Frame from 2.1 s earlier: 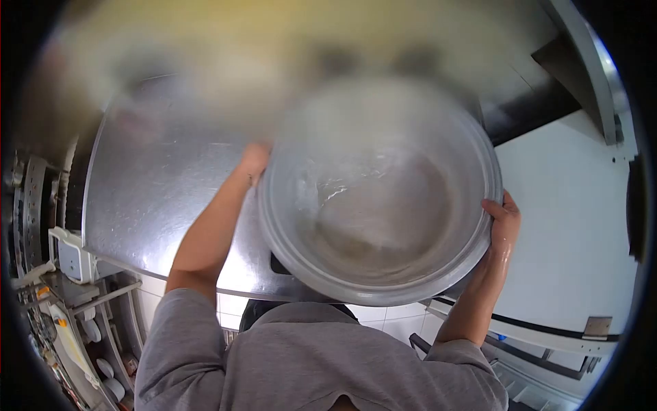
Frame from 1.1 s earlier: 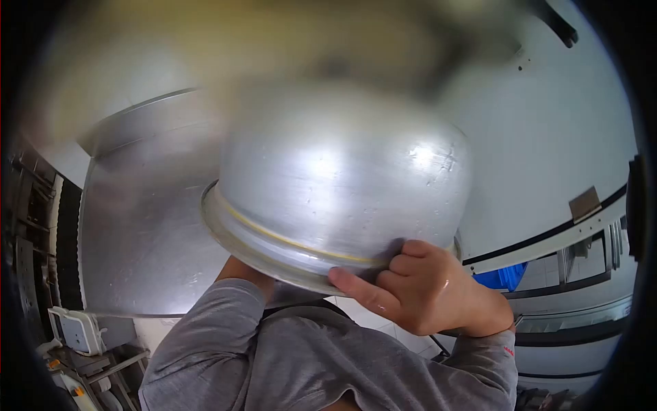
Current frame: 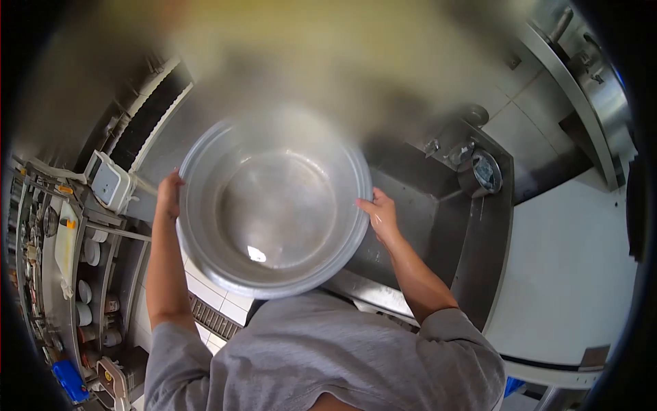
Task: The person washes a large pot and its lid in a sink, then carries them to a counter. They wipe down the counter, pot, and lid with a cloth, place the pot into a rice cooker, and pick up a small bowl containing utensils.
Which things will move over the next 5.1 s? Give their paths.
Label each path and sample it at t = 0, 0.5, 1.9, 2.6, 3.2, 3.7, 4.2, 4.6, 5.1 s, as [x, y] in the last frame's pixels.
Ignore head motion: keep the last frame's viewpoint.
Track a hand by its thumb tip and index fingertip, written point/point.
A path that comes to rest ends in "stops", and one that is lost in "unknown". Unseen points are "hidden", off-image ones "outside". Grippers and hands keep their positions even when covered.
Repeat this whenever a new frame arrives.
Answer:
large metal rice cooker pot: [274, 201] [271, 204] [105, 259] [137, 360] outside outside outside hidden hidden
left hand: [180, 179]/[185, 169] [157, 278]/[151, 269] outside outside outside outside outside outside unknown
right hand: [360, 200]/[360, 190] [430, 151]/[428, 150] [45, 275]/[45, 274] [107, 376]/[107, 374] outside unknown

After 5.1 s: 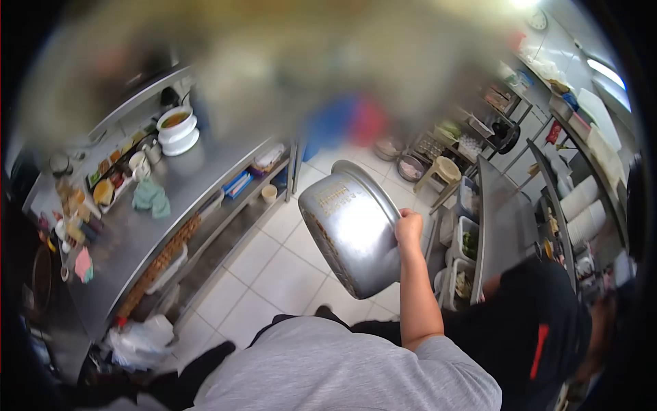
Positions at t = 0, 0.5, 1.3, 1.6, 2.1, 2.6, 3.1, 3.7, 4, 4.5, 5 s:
large metal rice cooker pot: [354, 229] [392, 148] [397, 71] [394, 57] [389, 57] [392, 63] [394, 64] [384, 38] [358, 31] [318, 41] [317, 43]
large round steel lid: hidden hidden [318, 48] [318, 48] [319, 48] [323, 49] [329, 42] [330, 43] [364, 49] [382, 56] [368, 74]
left hand: [231, 327]/[230, 325] [269, 237]/[267, 236] [336, 47]/[326, 52] [330, 48]/[322, 52] [334, 60]/[323, 61] [326, 60]/[326, 61] [330, 45]/[325, 44] [354, 9]/[351, 13] [391, 31]/[389, 37] [396, 52]/[402, 56] [373, 80]/[381, 84]
right hand: [400, 223]/[394, 215] [413, 130]/[410, 128] [423, 69]/[422, 66] [418, 54]/[416, 51] [413, 53]/[411, 50] [413, 59]/[411, 56] [414, 59]/[411, 56] [416, 33]/[416, 32] [385, 18]/[384, 16] [346, 25]/[344, 23] [346, 36]/[342, 33]

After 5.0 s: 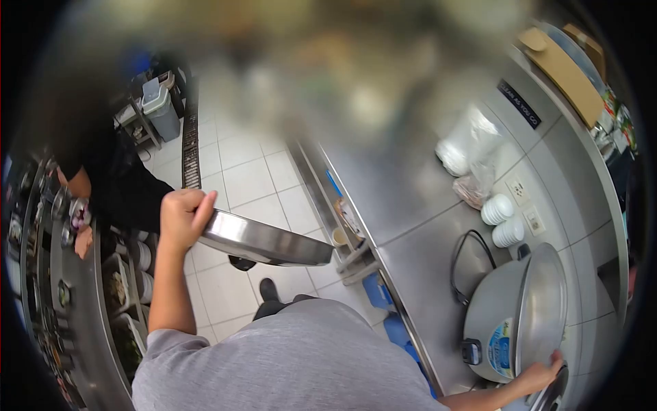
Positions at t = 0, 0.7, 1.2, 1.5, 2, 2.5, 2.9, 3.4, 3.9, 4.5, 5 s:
large metal rice cooker pot: [541, 308] [534, 274] [534, 274] [534, 274] [534, 274] [534, 274] [534, 274] [534, 274] hidden hidden hidden
large round steel lid: [262, 239] [228, 107] [219, 90] [222, 114] [234, 127] [263, 151] [273, 145] [243, 138] [206, 116] [187, 71] [183, 47]
green cloth: hidden hidden [311, 78] [285, 85] [374, 185] [404, 199] [432, 338] [405, 176] [300, 90] hidden hidden
left hand: [212, 194]/[198, 211] [191, 123]/[195, 122] [193, 122]/[192, 122] [196, 131]/[199, 133] [213, 131]/[218, 132] [232, 140]/[235, 142] [245, 133]/[246, 140] [222, 144]/[222, 145] [195, 132]/[196, 133] [181, 86]/[183, 89] [177, 59]/[177, 59]
right hand: [545, 367]/[556, 355] [275, 133]/[284, 119] [298, 69]/[309, 65] [282, 84]/[285, 81] [366, 161]/[379, 167] [418, 180]/[430, 182] [447, 332]/[441, 347] [392, 152]/[408, 156] [287, 79]/[298, 75] [225, 41]/[225, 39] [229, 74]/[231, 75]

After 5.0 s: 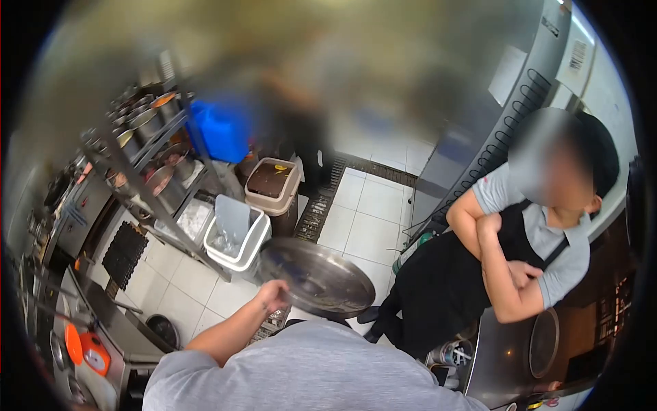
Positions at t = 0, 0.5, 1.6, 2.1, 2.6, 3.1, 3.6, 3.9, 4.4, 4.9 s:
large round steel lid: [316, 277] [368, 144] [407, 63] [413, 59] [425, 65] [432, 72] [435, 73] [441, 75] [437, 74] [434, 76]
left hand: [287, 287]/[288, 285] [351, 147]/[351, 146] [394, 63]/[394, 63] [403, 57]/[403, 58] [418, 61]/[418, 62] [423, 70]/[424, 70] [427, 71]/[427, 71] [432, 73]/[432, 74] [429, 72]/[429, 73] [424, 71]/[424, 73]
right hand: [385, 356]/[387, 356] [392, 229]/[390, 233] [432, 105]/[431, 107] [442, 94]/[442, 96] [445, 75]/[445, 72] [440, 71]/[441, 70] [435, 76]/[433, 74] [429, 72]/[431, 72] [434, 75]/[436, 74] [450, 82]/[453, 78]

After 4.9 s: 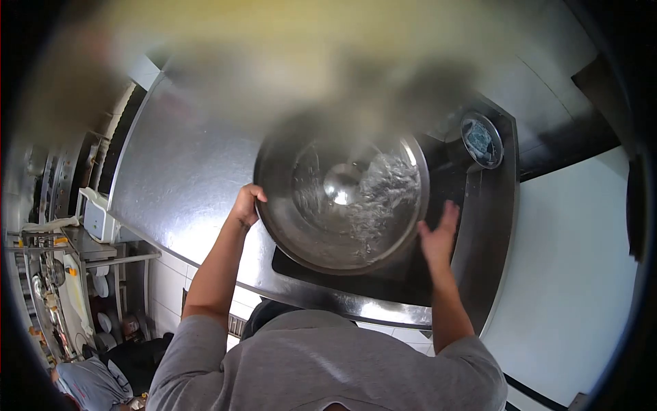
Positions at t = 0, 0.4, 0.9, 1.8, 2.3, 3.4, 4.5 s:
large round steel lid: [342, 187] [397, 191] [325, 190] [369, 292] outside [234, 409] outside
left hand: [262, 196]/[276, 188] [308, 188]/[317, 187] [266, 196]/[275, 171] [288, 325]/[316, 320] outside outside outside
right hand: [424, 223]/[451, 201] [458, 236]/[460, 229] [392, 195]/[392, 191] [374, 219]/[356, 211] [144, 359]/[131, 339] [143, 307]/[142, 302] [163, 407]/[163, 404]

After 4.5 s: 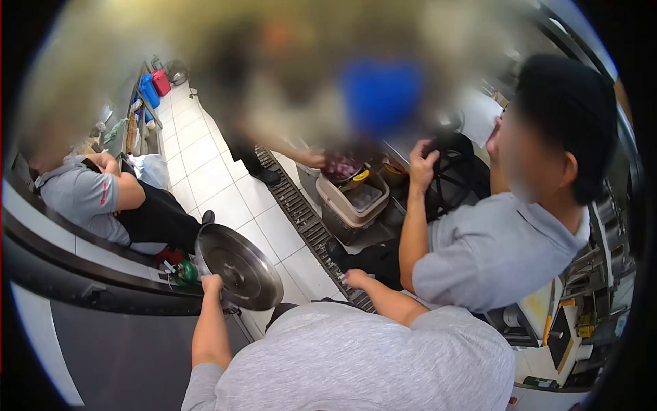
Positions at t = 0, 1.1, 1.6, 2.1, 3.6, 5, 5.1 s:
large round steel lid: [239, 267] [198, 155] [172, 127] [152, 90] [129, 52] [115, 60] [116, 58]
green cloth: hidden hidden [113, 140] [113, 140] [139, 54] [124, 83] [119, 84]
left hand: [215, 278]/[209, 278] [190, 159]/[192, 163] [163, 131]/[166, 135] [145, 96]/[146, 98] [115, 79]/[113, 83] [117, 61]/[112, 64] [118, 60]/[114, 62]
right hand: [344, 284]/[346, 281] [280, 180]/[281, 179] [220, 119]/[223, 123] [170, 82]/[169, 87] [138, 47]/[137, 48] [116, 64]/[115, 63] [109, 64]/[108, 63]

